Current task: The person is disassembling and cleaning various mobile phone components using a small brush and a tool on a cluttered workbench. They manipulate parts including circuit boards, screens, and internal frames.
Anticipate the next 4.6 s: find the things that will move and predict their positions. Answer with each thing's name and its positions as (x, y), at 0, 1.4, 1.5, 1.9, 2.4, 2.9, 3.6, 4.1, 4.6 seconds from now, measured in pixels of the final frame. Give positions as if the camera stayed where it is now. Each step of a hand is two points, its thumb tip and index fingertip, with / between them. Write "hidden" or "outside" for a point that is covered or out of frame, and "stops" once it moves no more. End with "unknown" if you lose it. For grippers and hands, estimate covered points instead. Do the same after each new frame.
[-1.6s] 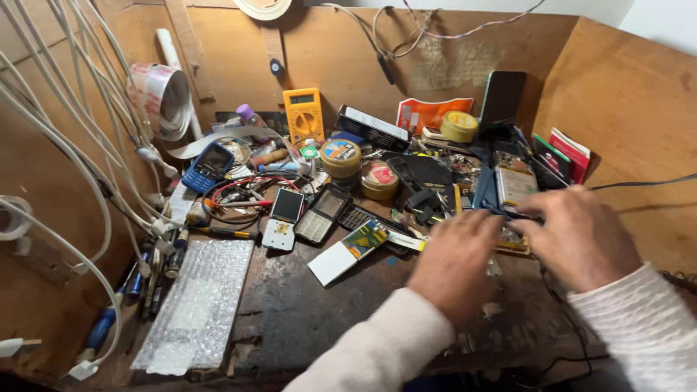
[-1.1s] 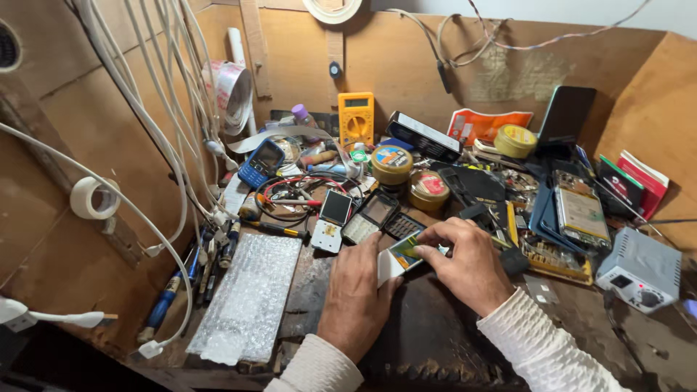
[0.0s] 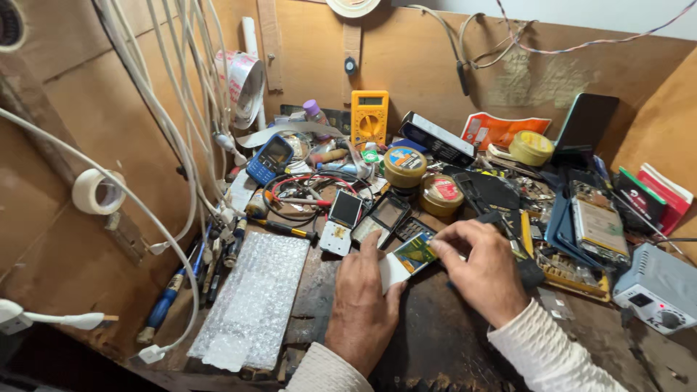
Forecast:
phone circuit board with attached screen: (405, 260) (405, 240) (406, 242) (412, 250) (413, 251) (409, 249) (409, 252) stops
left hand: (399, 284)/(375, 230) (381, 240)/(410, 239) (383, 242)/(413, 242) (390, 250)/(418, 249) (393, 255)/(410, 233) (388, 253)/(405, 227) (390, 254)/(403, 226) stops
right hand: (435, 245)/(442, 241) (440, 232)/(435, 225) (437, 233)/(432, 225) (427, 230)/(435, 210) (423, 222)/(434, 214) (430, 206)/(431, 194) (422, 220)/(419, 204) (420, 225)/(415, 206) (419, 225)/(417, 210)

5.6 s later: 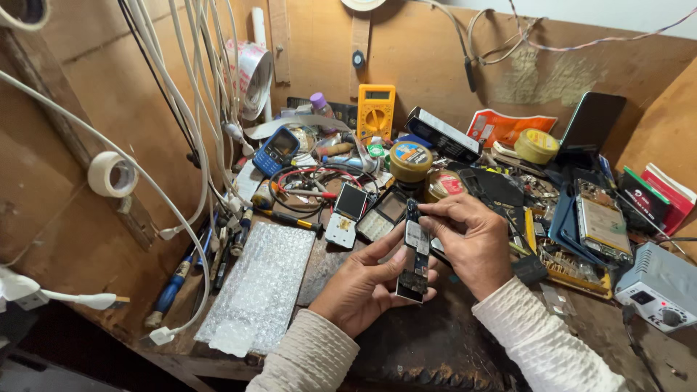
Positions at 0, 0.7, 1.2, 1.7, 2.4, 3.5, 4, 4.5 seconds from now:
phone circuit board with attached screen: (414, 252) (415, 247) (414, 247) (412, 245) (406, 240) (380, 259) (400, 265) (408, 258)
white and green toothbrush: hidden hidden hidden hidden (527, 292) (527, 292) (491, 254) (508, 230)
left hand: (402, 254)/(414, 222) (395, 247)/(410, 219) (394, 246)/(411, 219) (389, 243)/(410, 219) (388, 246)/(395, 238) (393, 242)/(386, 240) (396, 249)/(394, 238) (405, 246)/(404, 234)
right hand: (425, 220)/(423, 205) (428, 208)/(427, 208) (430, 206)/(426, 211) (450, 209)/(442, 214) (438, 259)/(430, 254) (497, 233)/(496, 231) (490, 256)/(497, 254) (501, 221)/(503, 221)

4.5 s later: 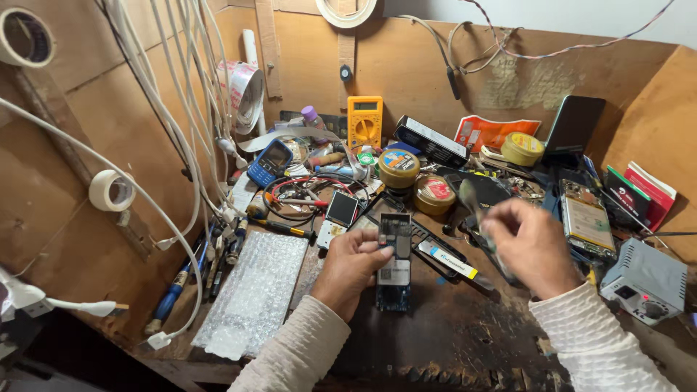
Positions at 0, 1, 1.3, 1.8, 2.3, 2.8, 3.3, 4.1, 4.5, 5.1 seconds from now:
phone circuit board with attached screen: (394, 261) (391, 249) (381, 259) (387, 256) (389, 262) (390, 262) (388, 260) (395, 255) (388, 252) (383, 245)
white and green toothbrush: (487, 231) (449, 305) (413, 336) (435, 298) (448, 290) (441, 268) (432, 283) (444, 236) (455, 236) (414, 314)
left hand: (390, 250)/(390, 239) (347, 246)/(377, 251) (354, 245)/(384, 233) (364, 249)/(387, 233) (367, 250)/(389, 231) (371, 251)/(392, 234) (377, 237)/(394, 240) (400, 246)/(404, 233) (391, 240)/(399, 232) (370, 228)/(393, 231)
right hand: (482, 223)/(484, 223) (416, 270)/(420, 254) (412, 313)/(395, 285) (415, 279)/(409, 257) (406, 285)/(409, 251) (421, 262)/(411, 236) (427, 275)/(409, 244) (407, 240)/(413, 248) (405, 260)/(417, 240) (398, 291)/(393, 270)

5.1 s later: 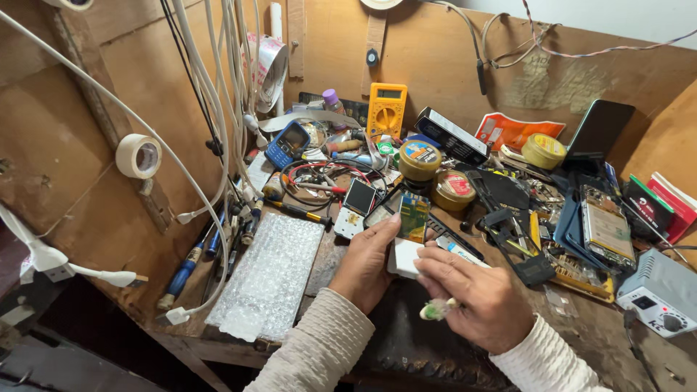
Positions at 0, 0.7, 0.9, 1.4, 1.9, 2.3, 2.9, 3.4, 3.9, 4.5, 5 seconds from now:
phone circuit board with attached screen: (409, 235) (410, 237) (408, 240) (412, 239) (414, 239) (413, 238) (416, 238) (426, 244) (435, 222) (407, 208) (401, 210)
white and green toothbrush: (444, 307) (443, 277) (449, 274) (446, 290) (470, 226) (466, 215) (473, 210) (483, 213) (481, 191) (490, 244) (448, 251)
left hand: (395, 217)/(419, 223) (393, 218)/(412, 217) (394, 218)/(413, 219) (393, 219)/(413, 220) (394, 219)/(420, 220) (396, 218)/(420, 220) (399, 220)/(423, 222) (414, 224)/(427, 230) (449, 230)/(437, 215) (393, 204)/(395, 178) (389, 202)/(393, 179)
right hand: (424, 283)/(421, 261) (425, 275)/(424, 233) (419, 280)/(427, 233) (433, 295)/(427, 236) (445, 226)/(452, 219) (434, 221)/(448, 211) (430, 218)/(441, 203) (438, 216)/(447, 221) (433, 212)/(446, 211) (485, 246)/(476, 240) (445, 251)/(444, 218)

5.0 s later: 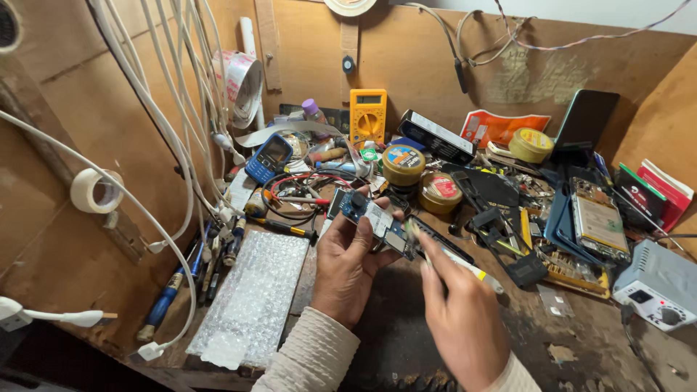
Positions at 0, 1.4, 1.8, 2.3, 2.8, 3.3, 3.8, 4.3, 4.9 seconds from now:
phone circuit board with attached screen: (377, 221) (372, 226) (372, 221) (375, 221) (372, 225) (372, 226) (375, 224) (405, 234) (425, 245)
white and green toothbrush: (427, 261) (429, 248) (432, 250) (442, 264) (431, 273) (431, 279) (450, 261) (447, 239) (468, 230)
left hand: (363, 215)/(367, 189) (366, 216)/(372, 194) (356, 216)/(364, 199) (361, 217)/(369, 201) (356, 219)/(361, 199) (356, 220)/(370, 207) (362, 216)/(367, 196) (387, 230)/(394, 199) (383, 225)/(397, 199)
right hand: (424, 262)/(421, 227) (430, 245)/(424, 217) (425, 257)/(423, 229) (432, 271)/(431, 240) (427, 283)/(424, 253) (431, 284)/(429, 253) (452, 272)/(448, 256) (432, 238)/(420, 232) (436, 246)/(443, 229)

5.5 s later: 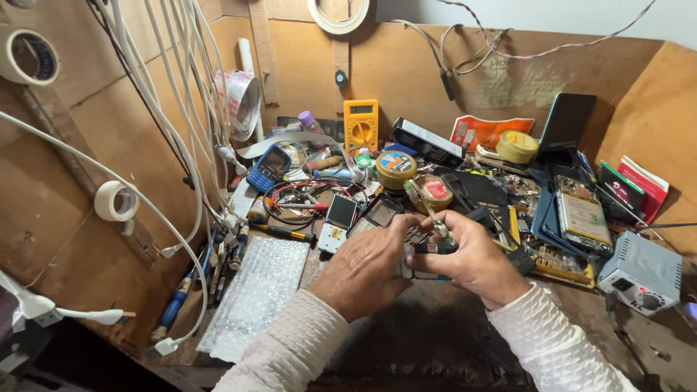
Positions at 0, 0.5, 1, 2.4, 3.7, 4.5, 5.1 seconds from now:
phone circuit board with attached screen: (423, 250) (392, 259) stops
white and green toothbrush: (436, 223) (456, 253) (423, 258) (445, 248) (449, 258) (444, 260) (434, 254)
left hand: (406, 285)/(412, 221) (401, 283)/(386, 240) (412, 279)/(394, 248) stops
right hand: (413, 260)/(419, 233) (454, 252)/(447, 248) (428, 272)/(413, 243) (443, 262)/(436, 239) (450, 267)/(438, 251) (447, 269)/(435, 257) (440, 269)/(432, 246)

